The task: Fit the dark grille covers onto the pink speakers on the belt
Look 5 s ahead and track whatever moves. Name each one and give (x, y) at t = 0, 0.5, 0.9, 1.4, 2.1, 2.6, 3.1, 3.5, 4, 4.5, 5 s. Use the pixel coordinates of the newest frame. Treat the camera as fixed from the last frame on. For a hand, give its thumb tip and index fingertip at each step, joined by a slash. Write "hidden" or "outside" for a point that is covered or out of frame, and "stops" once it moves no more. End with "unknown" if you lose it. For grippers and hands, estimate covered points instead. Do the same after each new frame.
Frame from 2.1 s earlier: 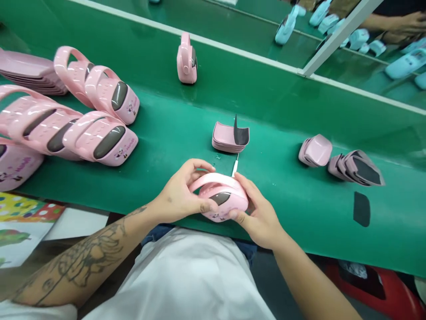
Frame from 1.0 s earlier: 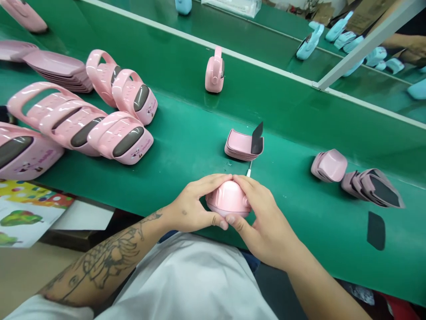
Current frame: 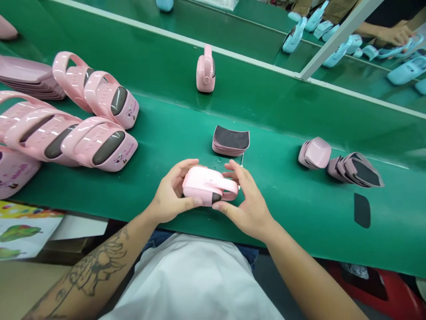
pink speaker with handle and printed cover: (208, 187) (209, 179) (222, 172) (288, 147) (323, 134) hidden hidden hidden (315, 41) outside outside
black grille cloth sheet: (362, 211) (362, 211) (362, 211) (362, 211) (362, 211) (362, 211) (362, 211) (362, 211) (362, 211) (362, 211) (344, 197)
left hand: (202, 202)/(199, 161) (163, 153)/(205, 158) (182, 148)/(207, 151) (198, 134)/(225, 135) unknown
right hand: (213, 205)/(225, 163) (197, 206)/(221, 169) (212, 199)/(236, 161) (232, 189)/(277, 151) unknown

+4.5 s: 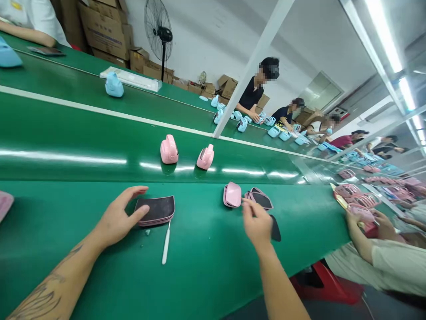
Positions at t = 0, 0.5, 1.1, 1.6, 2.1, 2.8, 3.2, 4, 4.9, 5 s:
pink speaker with handle: (169, 150) (169, 150) (169, 150) (169, 150) (169, 150) (169, 150) (169, 150) (194, 158) (84, 211) (87, 212)
black grille cloth sheet: (276, 229) (263, 224) (240, 195) (233, 190) (236, 192) hidden hidden hidden hidden hidden
pink printed grille cover: (233, 194) (233, 194) (233, 194) (233, 194) (231, 196) (238, 191) (232, 190) (225, 199) stops
left hand: (147, 204)/(146, 190) (133, 197)/(136, 196) (143, 203)/(147, 201) (130, 196)/(134, 196) (133, 199)/(137, 198) (132, 198)/(137, 197) (133, 198)/(137, 197) (126, 196)/(131, 194) (76, 211)/(106, 189) (82, 210)/(110, 190)
right hand: (245, 202)/(242, 201) (259, 227)/(261, 226) (243, 194)/(245, 189) (231, 195)/(233, 190) (228, 205)/(230, 201) (241, 190)/(243, 186) (235, 179)/(237, 177) (206, 155)/(210, 151) (171, 201)/(177, 206) (171, 204)/(176, 208)

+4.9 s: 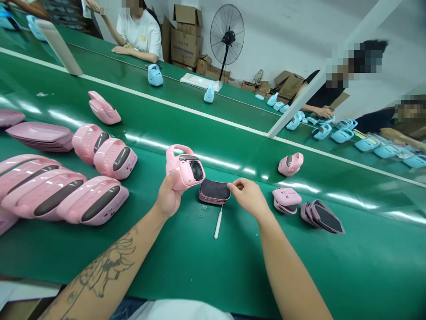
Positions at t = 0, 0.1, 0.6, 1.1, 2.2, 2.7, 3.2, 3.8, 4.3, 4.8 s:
pink speaker with handle: (185, 168) (187, 169) (184, 169) hidden (201, 184) (210, 189) (206, 195) (202, 227) (200, 232) (200, 235)
pink grille cover with black lining: (216, 189) (215, 190) (219, 186) (226, 188) (226, 194) (222, 195) (223, 201) (215, 232) (214, 235) (214, 239)
right hand: (229, 184)/(233, 190) (228, 186)/(231, 191) (232, 183)/(233, 187) (228, 185)/(237, 181) (234, 187)/(224, 177) (225, 187)/(220, 178) unknown

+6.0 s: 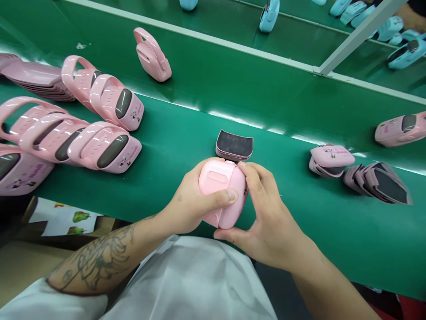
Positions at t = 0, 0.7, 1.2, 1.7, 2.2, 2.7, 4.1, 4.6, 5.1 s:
pink speaker with handle: (220, 190) (220, 192) (217, 197) (215, 198) (215, 203) (216, 202) (233, 191) (232, 193) (246, 195)
pink grille cover with black lining: (235, 197) (236, 199) (232, 210) (229, 215) (226, 226) (226, 227) (229, 221) (229, 225) (242, 224)
left hand: (243, 194)/(229, 164) (244, 196)/(231, 167) (240, 212)/(224, 165) (238, 215)/(222, 167) (236, 213)/(223, 173) (238, 206)/(225, 171) (224, 213)/(227, 157) (208, 208)/(220, 161) (244, 219)/(240, 163)
right hand: (213, 231)/(235, 166) (211, 240)/(235, 167) (213, 234)/(233, 180) (213, 235)/(230, 185) (212, 235)/(223, 198) (210, 236)/(224, 195) (260, 227)/(246, 173) (264, 246)/(254, 174) (276, 212)/(249, 181)

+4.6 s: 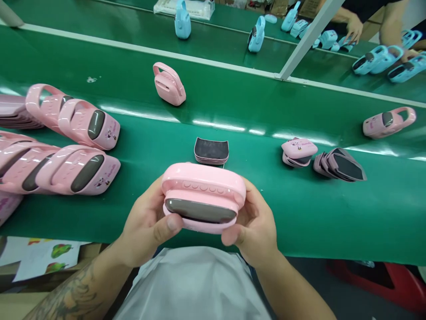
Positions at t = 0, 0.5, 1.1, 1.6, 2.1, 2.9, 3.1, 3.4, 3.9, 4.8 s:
pink speaker with handle: (203, 196) (218, 196) (226, 196) (232, 200) (216, 193) (228, 180) (225, 182) (222, 173) (236, 170) (239, 215)
pink grille cover with black lining: (202, 226) (217, 223) (223, 221) (228, 225) (213, 220) hidden hidden hidden (227, 191) (241, 237)
left hand: (179, 214)/(192, 169) (214, 218)/(211, 168) (222, 216)/(211, 164) (222, 229)/(218, 172) (194, 213)/(201, 168) (156, 165)/(212, 156) (154, 165)/(214, 158) (153, 136)/(210, 153) (190, 170)/(212, 141) (232, 214)/(243, 189)
right hand: (228, 238)/(225, 176) (243, 207)/(222, 183) (249, 206)/(229, 184) (255, 215)/(245, 185) (233, 227)/(234, 178) (305, 188)/(236, 161) (313, 204)/(239, 162) (296, 167)/(235, 154) unknown

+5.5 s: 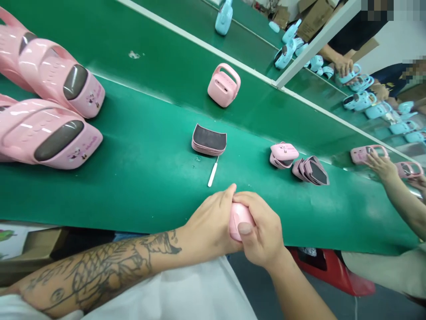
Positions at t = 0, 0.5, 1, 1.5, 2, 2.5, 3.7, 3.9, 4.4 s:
pink speaker with handle: (240, 220) (246, 228) (224, 200) (222, 208) (212, 221) (204, 228) (216, 231) (214, 228) (217, 232)
pink grille cover with black lining: (234, 228) (226, 219) (221, 211) (217, 221) hidden hidden hidden hidden hidden
left hand: (250, 239)/(241, 184) (255, 237)/(254, 200) (229, 221)/(223, 181) (224, 235)/(231, 188) (213, 251)/(213, 191) (208, 249)/(208, 199) (219, 269)/(223, 198) (217, 258)/(218, 198) (214, 265)/(220, 208)
right hand: (241, 222)/(230, 201) (251, 218)/(242, 218) (234, 205)/(238, 180) (220, 223)/(223, 188) (214, 234)/(204, 201) (213, 240)/(200, 207) (210, 245)/(211, 208) (206, 239)/(209, 204) (212, 252)/(217, 211)

